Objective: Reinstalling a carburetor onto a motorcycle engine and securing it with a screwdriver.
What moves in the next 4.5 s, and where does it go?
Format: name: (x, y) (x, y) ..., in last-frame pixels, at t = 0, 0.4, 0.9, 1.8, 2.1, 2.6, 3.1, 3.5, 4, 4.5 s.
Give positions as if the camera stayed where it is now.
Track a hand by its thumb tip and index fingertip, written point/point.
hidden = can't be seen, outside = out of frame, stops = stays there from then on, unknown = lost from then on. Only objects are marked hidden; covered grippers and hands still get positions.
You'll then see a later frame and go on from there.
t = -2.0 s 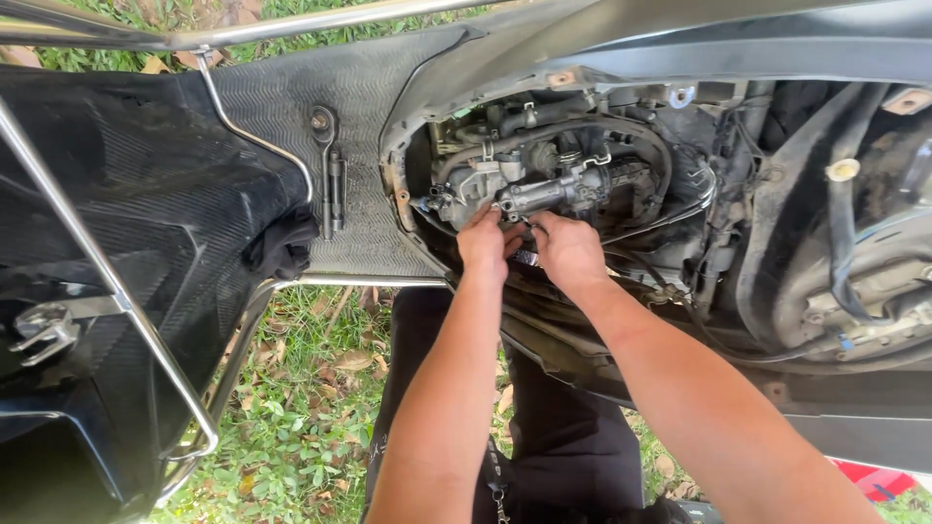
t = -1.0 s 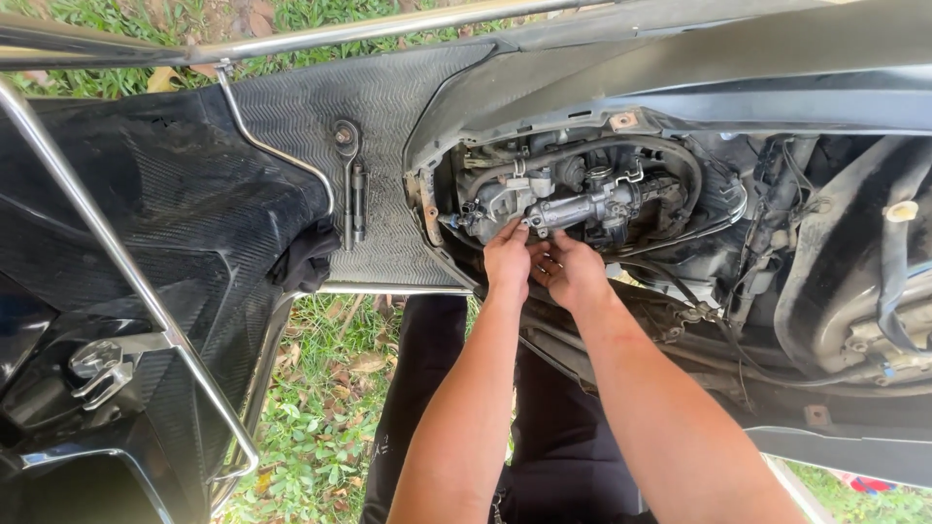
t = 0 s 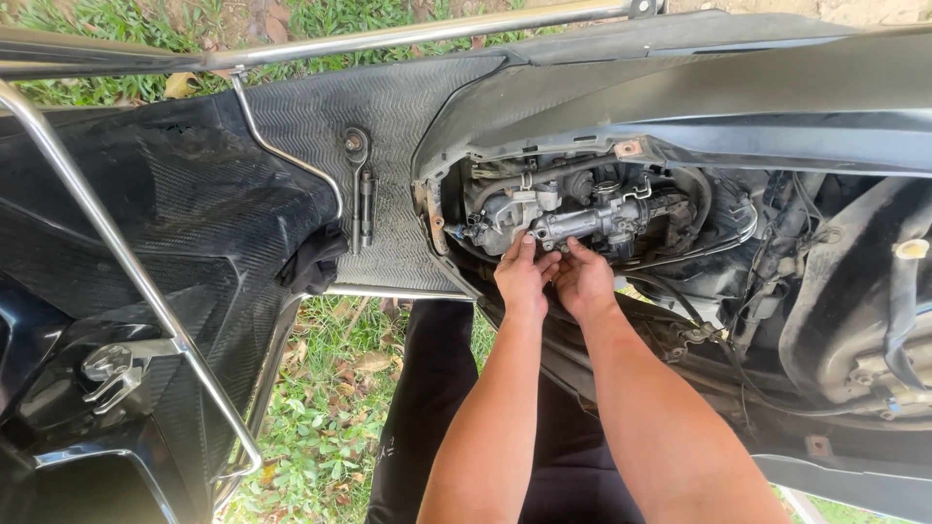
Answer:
left hand: (528, 237)/(524, 232) (531, 237)/(526, 232) (526, 240)/(524, 235) (532, 254)/(529, 257) (533, 247)/(537, 251) (535, 253)/(538, 244) (530, 250)/(533, 238) (523, 250)/(524, 236) (543, 259)/(531, 247) (531, 257)/(526, 240)

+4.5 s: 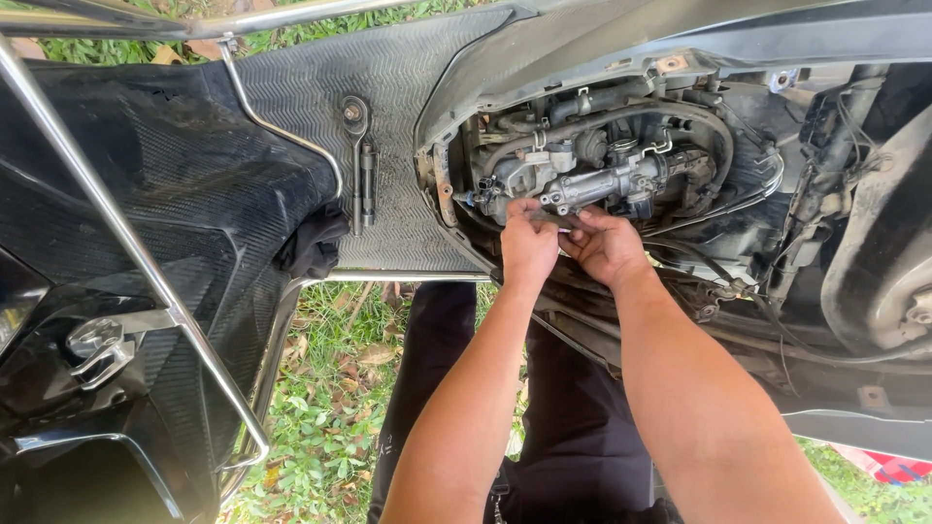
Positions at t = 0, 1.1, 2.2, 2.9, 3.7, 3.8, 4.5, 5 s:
left hand: (549, 229)/(542, 212) (577, 219)/(543, 221) (572, 219)/(539, 225) (573, 218)/(542, 224) (581, 213)/(554, 209) (581, 219)/(560, 208) (580, 214)/(555, 205) (574, 224)/(552, 210)

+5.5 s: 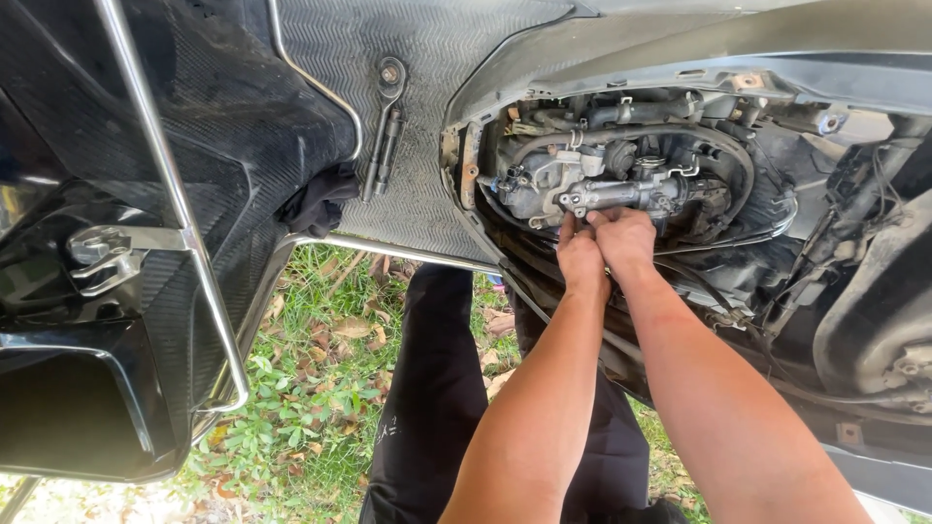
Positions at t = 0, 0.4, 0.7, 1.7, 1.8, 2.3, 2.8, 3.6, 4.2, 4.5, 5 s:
left hand: (590, 223)/(569, 200) (592, 223)/(574, 205) (588, 221)/(573, 207) (571, 206)/(571, 201) (573, 208)/(575, 203) (562, 204)/(571, 201) (563, 207)/(576, 204) (499, 240)/(514, 228) (494, 248)/(507, 235) (510, 251)/(525, 240) (509, 272)/(523, 261)
right hand: (588, 215)/(594, 218) (590, 218)/(595, 220) (589, 215)/(593, 217) (595, 210)/(590, 212) (588, 212)/(588, 213) (591, 208)/(587, 215) (593, 209)/(590, 216) (590, 217)/(587, 224) (580, 221)/(575, 236) (575, 218)/(571, 237) (575, 213)/(554, 227)

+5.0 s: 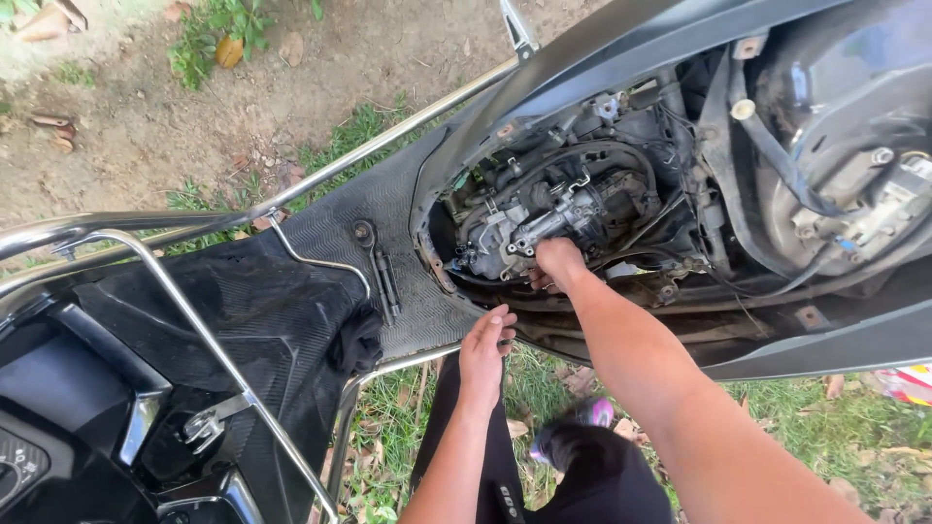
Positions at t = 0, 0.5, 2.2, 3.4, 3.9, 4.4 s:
left hand: (497, 320)/(506, 307) (497, 367)/(498, 352) outside outside outside outside
right hand: (538, 251)/(532, 269) (620, 465)/(615, 444) outside outside outside outside

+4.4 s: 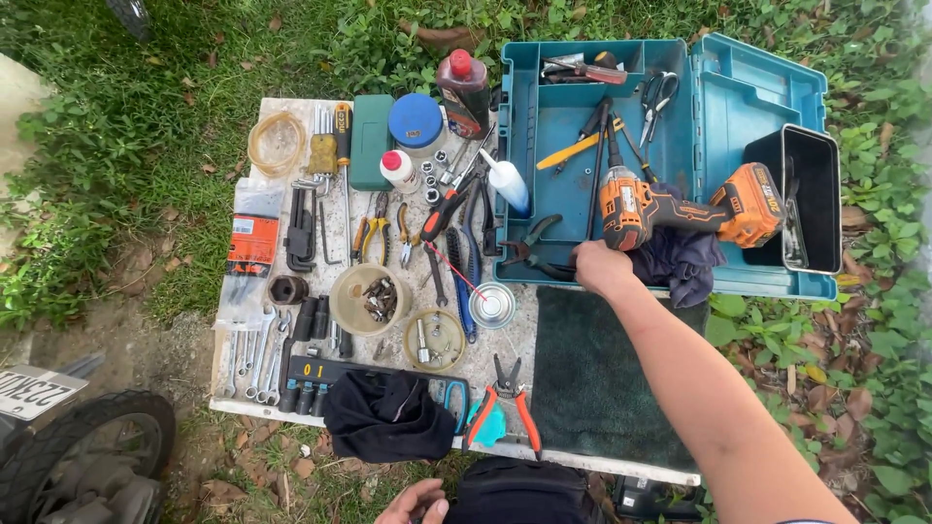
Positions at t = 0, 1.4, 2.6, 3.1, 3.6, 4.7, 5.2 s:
black T-handle socket wrench: (596, 182) hidden hidden hidden hidden outside outside
left hand: (448, 498)/(442, 476) outside unknown
right hand: (587, 273)/(573, 266) (489, 433)/(487, 426) outside outside outside outside outside

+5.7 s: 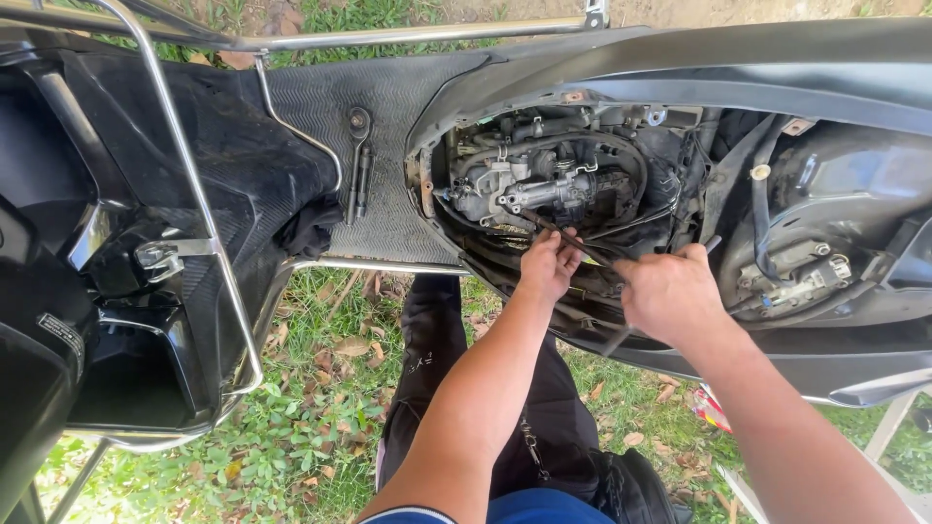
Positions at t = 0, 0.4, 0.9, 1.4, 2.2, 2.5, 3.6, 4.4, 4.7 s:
black T-handle socket wrench: (591, 252) (613, 242) (607, 246) (607, 253) (607, 258) (599, 247) (640, 265) (609, 258) (605, 258)
left hand: (557, 233)/(555, 225) (583, 226)/(586, 221) (584, 217)/(586, 230) (583, 228)/(584, 236) (580, 234)/(579, 231) (572, 224)/(574, 225) (581, 218)/(581, 237) (579, 230)/(581, 231) (581, 228)/(584, 239)
right hand: (629, 286)/(624, 279) (672, 230)/(644, 235) (648, 306)/(653, 255) (657, 303)/(675, 259) (651, 286)/(670, 301) (638, 263)/(657, 291) (651, 299)/(666, 289) (659, 286)/(671, 311) (681, 315)/(699, 264)

